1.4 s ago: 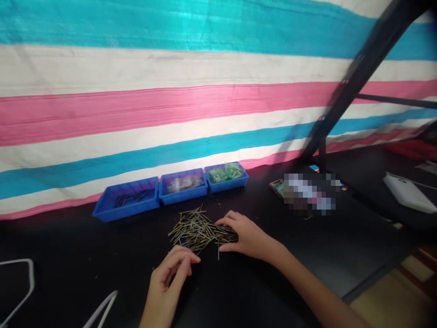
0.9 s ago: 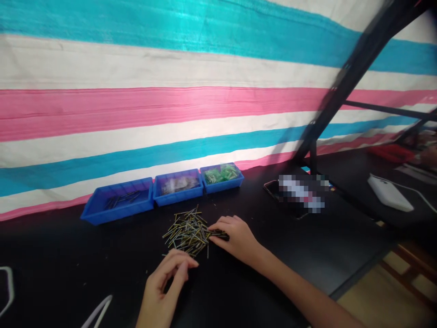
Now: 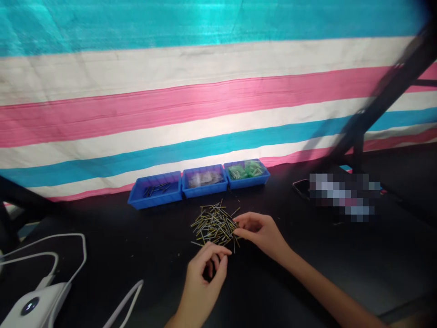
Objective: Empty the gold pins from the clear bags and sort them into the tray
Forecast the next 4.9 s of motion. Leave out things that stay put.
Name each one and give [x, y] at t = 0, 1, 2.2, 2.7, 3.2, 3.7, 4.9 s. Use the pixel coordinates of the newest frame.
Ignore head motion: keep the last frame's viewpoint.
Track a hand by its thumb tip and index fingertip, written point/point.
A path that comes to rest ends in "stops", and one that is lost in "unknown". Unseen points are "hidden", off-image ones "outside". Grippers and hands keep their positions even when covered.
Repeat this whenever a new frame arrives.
gold pin: [236, 233] [232, 258] [223, 252] [228, 253] [228, 254] [220, 250] hidden
left hand: [227, 258]/[232, 258] [228, 258]/[234, 254] [219, 253]/[218, 254] [224, 258]/[226, 259] [229, 262]/[231, 261] [218, 251]/[218, 249] [181, 245]/[196, 258]
right hand: [235, 233]/[233, 223] [231, 264]/[220, 234] [228, 253]/[225, 256] [230, 248]/[228, 253] [227, 250]/[224, 255] [225, 254]/[224, 259] [194, 183]/[190, 193]

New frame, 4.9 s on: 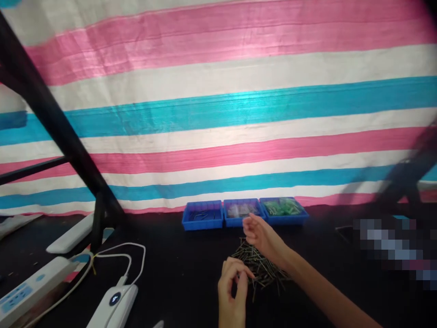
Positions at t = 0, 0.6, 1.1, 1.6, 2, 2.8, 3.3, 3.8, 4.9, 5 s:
gold pin: hidden hidden hidden hidden [287, 264] [278, 276] [271, 282] [275, 287] [277, 277] [278, 277]
left hand: [244, 266]/[254, 284] [251, 268]/[255, 273] [241, 263]/[243, 263] [274, 304]/[282, 303] [286, 298]/[291, 299] [278, 281]/[276, 280] [274, 275]/[271, 282] [278, 279]/[273, 285] [278, 279]/[273, 281] [280, 282]/[274, 287]
right hand: [248, 213]/[244, 222] [302, 241]/[311, 261] [295, 256]/[290, 250] [316, 281]/[305, 275] [295, 261]/[286, 256] [281, 276]/[276, 276] [273, 289]/[271, 294] [274, 293]/[273, 301] [280, 275]/[275, 278] [280, 275]/[275, 278]

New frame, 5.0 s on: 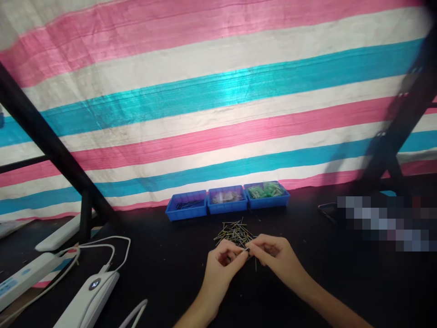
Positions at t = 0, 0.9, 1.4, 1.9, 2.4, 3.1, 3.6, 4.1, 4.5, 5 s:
gold pin: [247, 250] [246, 256] [244, 245] [242, 253] [243, 242] [239, 249] [246, 235] [252, 242] [250, 235] [253, 242]
left hand: [247, 254]/[244, 259] [252, 261]/[250, 268] [244, 252]/[240, 251] [244, 255]/[236, 252] [243, 249]/[239, 246] [238, 250]/[233, 248] [247, 234]/[244, 240] [251, 242]/[250, 244] [249, 237]/[247, 238] [257, 251]/[256, 248]
right hand: [249, 247]/[246, 252] [245, 253]/[242, 254] [248, 248]/[245, 245] [244, 263]/[240, 259] [249, 248]/[245, 242] [248, 255]/[242, 248] [253, 243]/[249, 241] [253, 248]/[249, 242] [253, 240]/[250, 239] [252, 239]/[249, 238]

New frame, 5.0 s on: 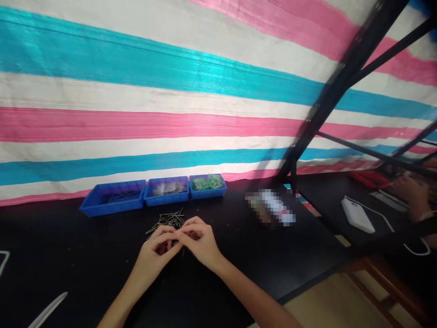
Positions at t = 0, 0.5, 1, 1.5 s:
left hand: [181, 244]/[182, 241] [181, 240]/[178, 237] [176, 232]/[174, 233] [132, 226]/[133, 220]
right hand: [177, 235]/[175, 234] [180, 234]/[176, 230] [177, 237]/[176, 236] [148, 211]/[147, 212]

